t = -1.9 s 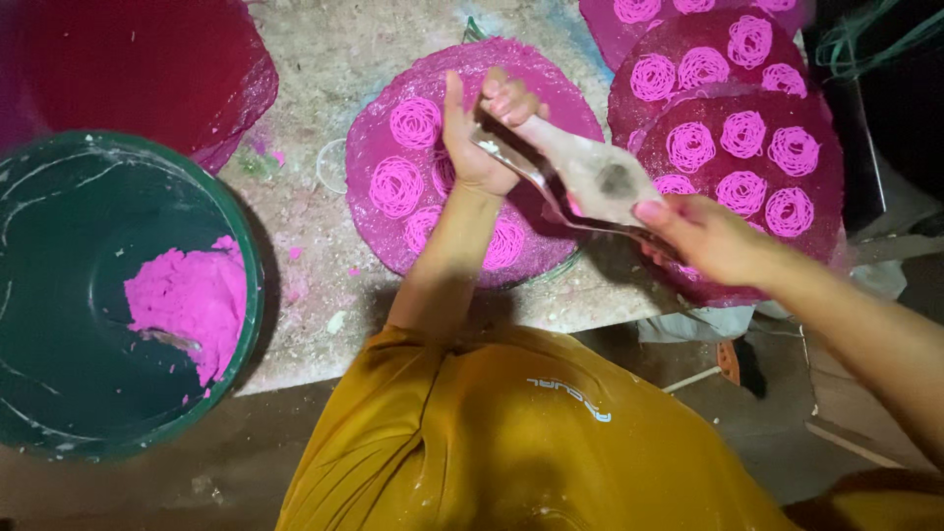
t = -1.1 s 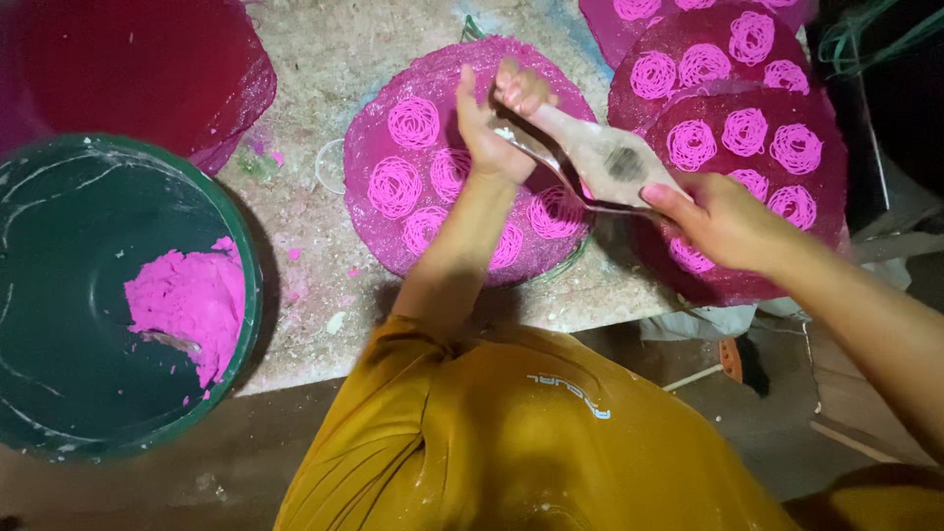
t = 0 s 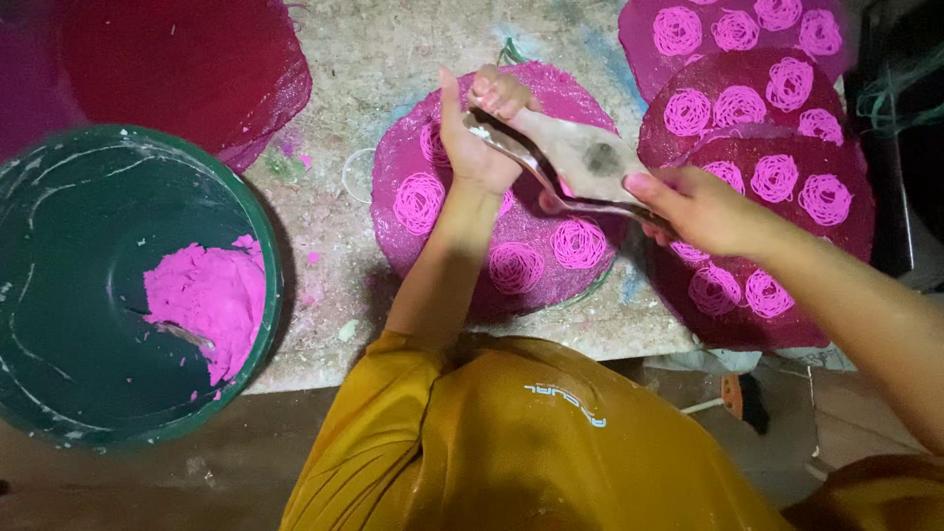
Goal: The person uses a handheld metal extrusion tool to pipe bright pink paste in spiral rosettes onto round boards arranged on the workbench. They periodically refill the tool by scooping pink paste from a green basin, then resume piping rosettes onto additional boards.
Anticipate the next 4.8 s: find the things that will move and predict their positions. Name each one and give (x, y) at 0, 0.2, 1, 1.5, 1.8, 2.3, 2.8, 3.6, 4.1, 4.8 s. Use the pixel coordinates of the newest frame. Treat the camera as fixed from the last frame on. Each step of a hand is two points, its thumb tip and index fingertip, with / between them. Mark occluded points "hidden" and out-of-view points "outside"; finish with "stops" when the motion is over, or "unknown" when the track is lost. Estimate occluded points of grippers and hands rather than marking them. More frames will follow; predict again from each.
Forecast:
two-handled dough extrusion press: (580, 162) (559, 166) (578, 134) (592, 122) (583, 105) (503, 103) (516, 96) (534, 50) (496, 115) (212, 408)
left hand: (434, 69)/(475, 96) (424, 72)/(461, 105) (448, 54)/(486, 69) (532, 152)/(541, 106) (517, 128)/(520, 97) (394, 29)/(412, 54) (403, 26)/(417, 54) (471, 42)/(502, 55) (507, 170)/(505, 123) (175, 402)/(195, 379)
right hand: (630, 183)/(638, 226) (604, 186)/(616, 222) (624, 159)/(639, 181) (637, 157)/(645, 178) (628, 138)/(626, 168) (545, 111)/(568, 132) (557, 103)/(581, 135) (580, 71)/(597, 90) (557, 183)/(565, 147) (298, 448)/(329, 401)

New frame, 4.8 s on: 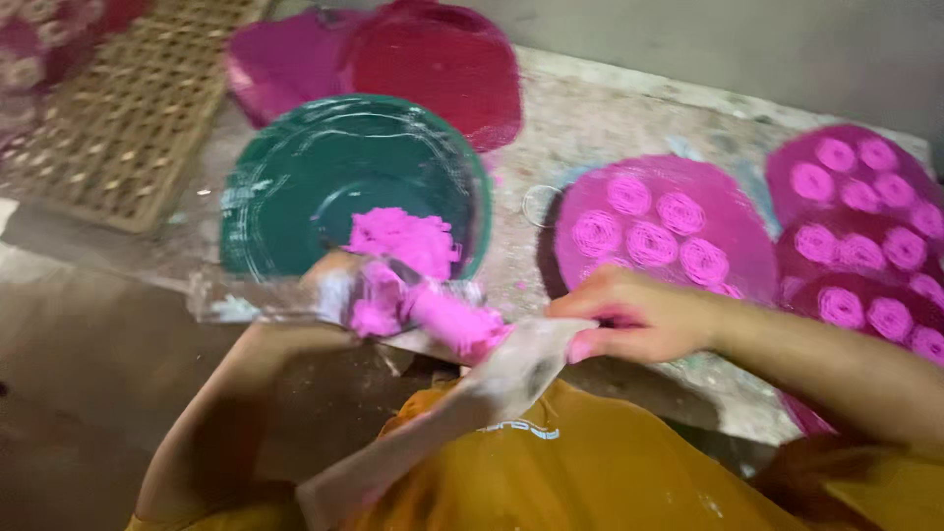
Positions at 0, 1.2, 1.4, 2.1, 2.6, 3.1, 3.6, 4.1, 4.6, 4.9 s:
two-handled dough extrusion press: (443, 332) (298, 218) (291, 217) (297, 205) (286, 203) (307, 181) (329, 195) (312, 177) (274, 190) (227, 206)
flat metal knife: hidden hidden (382, 173) (379, 199) (361, 169) (403, 174) (376, 154) (340, 146) (330, 125) (394, 234)
left hand: (376, 328)/(395, 316) (315, 249)/(307, 238) (314, 254)/(312, 237) (288, 260)/(308, 235) (280, 253)/(304, 234) (324, 236)/(327, 219) (343, 229)/(296, 164) (344, 216)/(335, 192) (300, 225)/(234, 191) (260, 218)/(191, 196)
right hand: (568, 363)/(577, 345) (405, 239)/(412, 237) (452, 191)/(449, 189) (447, 212)/(424, 197) (419, 195)/(408, 174) (454, 196)/(437, 197) (424, 175)/(417, 158) (415, 185)/(383, 152) (434, 156)/(409, 131) (461, 235)/(426, 228)

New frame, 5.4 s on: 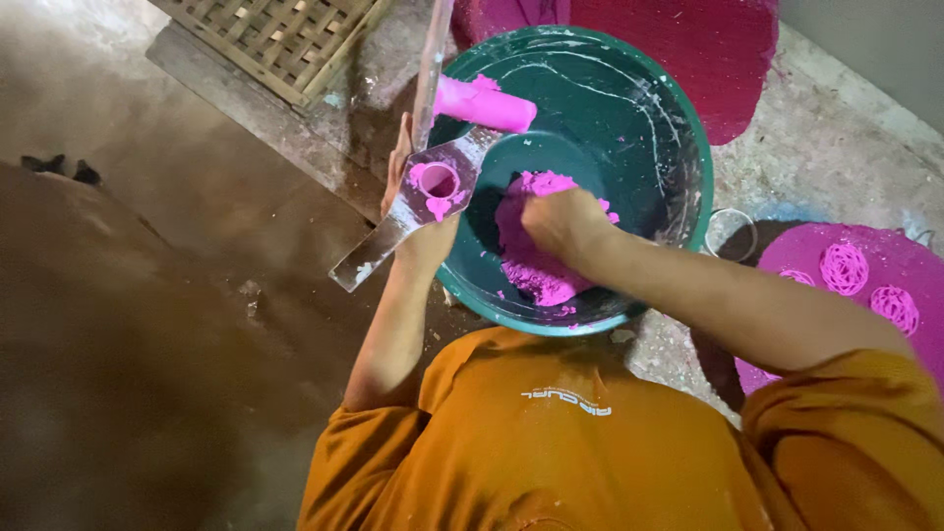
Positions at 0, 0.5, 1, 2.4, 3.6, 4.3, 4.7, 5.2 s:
two-handled dough extrusion press: (440, 148) (443, 147) (547, 212) (521, 169) (734, 351) (906, 445) outside outside
flat metal knife: (575, 262) (562, 280) (629, 219) (590, 208) (529, 291) stops
round magenta mesh sheet: (853, 317) (853, 317) (853, 317) (853, 317) (853, 317) (853, 317) (809, 335) (825, 326)
left hand: (468, 170)/(412, 121) (470, 175)/(409, 118) (547, 231)/(553, 183) (521, 196)/(514, 141) (659, 373)/(675, 331) (819, 426)/(825, 391) (704, 391)/(692, 345) (743, 271)/(754, 258)
right hand: (543, 219)/(545, 216) (593, 299)/(560, 277) (660, 244)/(650, 230) (650, 241)/(628, 219) outside/(910, 244) outside/(858, 481) outside outside

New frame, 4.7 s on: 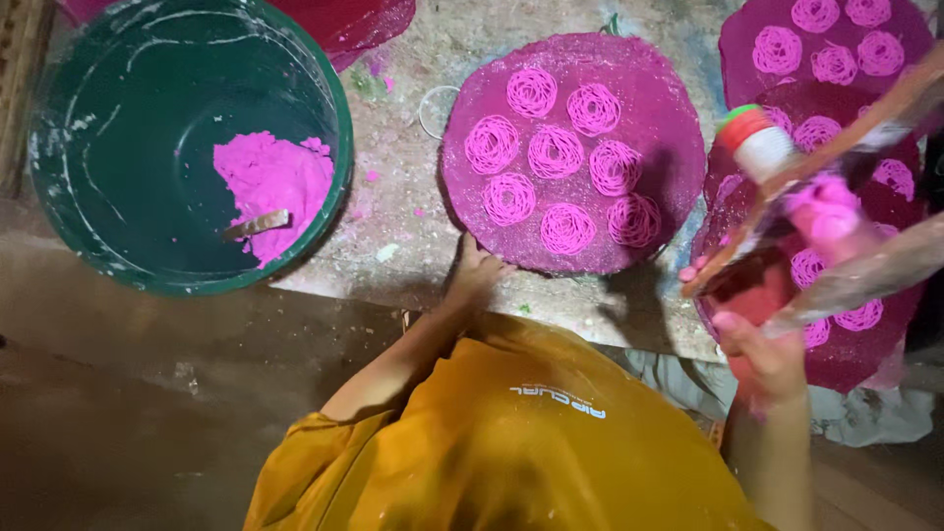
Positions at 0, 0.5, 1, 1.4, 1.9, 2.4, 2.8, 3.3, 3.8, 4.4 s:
two-handled dough extrusion press: (819, 221) (831, 226) (664, 241) (666, 212) (662, 200) (667, 195) (682, 190) (709, 206) (718, 169) (730, 144)
round magenta mesh sheet: (572, 153) (571, 138) (585, 131) stops
left hand: (501, 250)/(482, 215) (461, 125)/(470, 108) (568, 79)/(662, 60) (578, 71)/(598, 82) (575, 63)/(594, 79) (599, 64)/(641, 87) (597, 168)/(614, 179) (627, 36)/(686, 65) (636, 30)/(651, 66) (654, 3)/(688, 26)
right hand: (714, 317)/(736, 241) (730, 320)/(746, 257) (735, 284)/(649, 297) (713, 257)/(682, 299) (700, 242)/(681, 291) (711, 239)/(692, 266) (719, 243)/(700, 261) (771, 243)/(715, 285) (768, 208)/(751, 253) (774, 186)/(752, 218)

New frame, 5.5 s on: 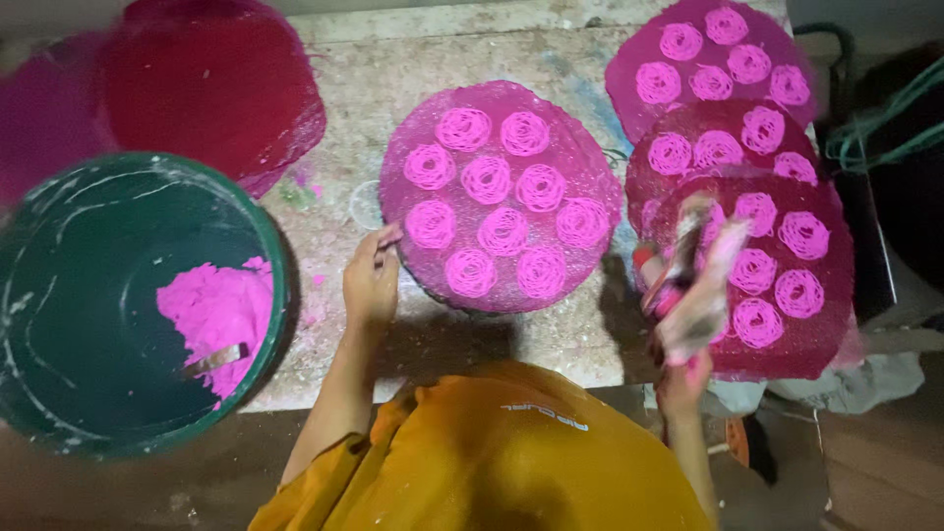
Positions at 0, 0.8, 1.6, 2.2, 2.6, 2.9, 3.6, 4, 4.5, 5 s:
two-handled dough extrusion press: (690, 288) (375, 368) (379, 335) stops
round magenta mesh sheet: (500, 196) (492, 214) (493, 201) (506, 196) (652, 119) (691, 75) (626, 85) stops
round dark red mesh sheet: (209, 91) (209, 91) (209, 91) (209, 91) (209, 91) (209, 91) (209, 91) (202, 72) (494, 140) (500, 189)
left hand: (391, 252)/(393, 226) (351, 286)/(361, 251) (398, 167)/(385, 142) (406, 162)/(403, 154) (538, 104)/(536, 95) (598, 62)/(588, 51) (317, 84)/(252, 48) (247, 58)/(245, 61) (508, 213)/(506, 214) (458, 234)/(462, 216)
right hand: (674, 348)/(674, 325) (424, 392)/(406, 348) (585, 178)/(603, 168) (613, 161)/(620, 164) (785, 70)/(793, 69) (808, 1)/outside (603, 115)/(605, 102) (568, 214)/(565, 201) (610, 265)/(608, 249) (519, 321)/(512, 302)

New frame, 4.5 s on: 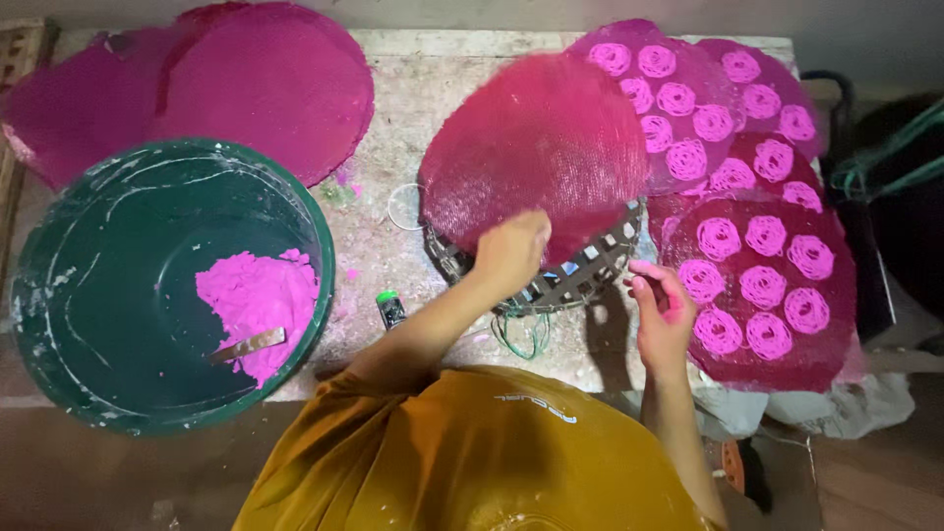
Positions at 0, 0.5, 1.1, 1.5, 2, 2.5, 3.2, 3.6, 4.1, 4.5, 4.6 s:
two-handled dough extrusion press: (395, 327) (395, 327) (434, 362) (524, 270) (508, 229) (514, 222) (530, 183) (508, 199) (477, 182) (469, 173) (483, 165)
round dark red mesh sheet: (534, 159) (538, 204) stops
left hand: (544, 228)/(541, 228) (496, 245)/(501, 228) (344, 284)/(353, 257) (401, 171)/(473, 158) (407, 154)/(433, 177) (411, 154)/(437, 176) (498, 229)/(518, 219) (422, 147)/(442, 134) (387, 130)/(398, 153) (380, 122)/(391, 143) (394, 120)/(404, 140)
right hand: (638, 282)/(636, 267) (549, 331)/(544, 313) (502, 386)/(483, 336) (584, 294)/(561, 328) (552, 249)/(578, 285) (559, 239)/(587, 272) (569, 212)/(580, 230) (566, 212)/(574, 254) (513, 186)/(537, 205) (507, 177)/(536, 197) (520, 169)/(549, 189)

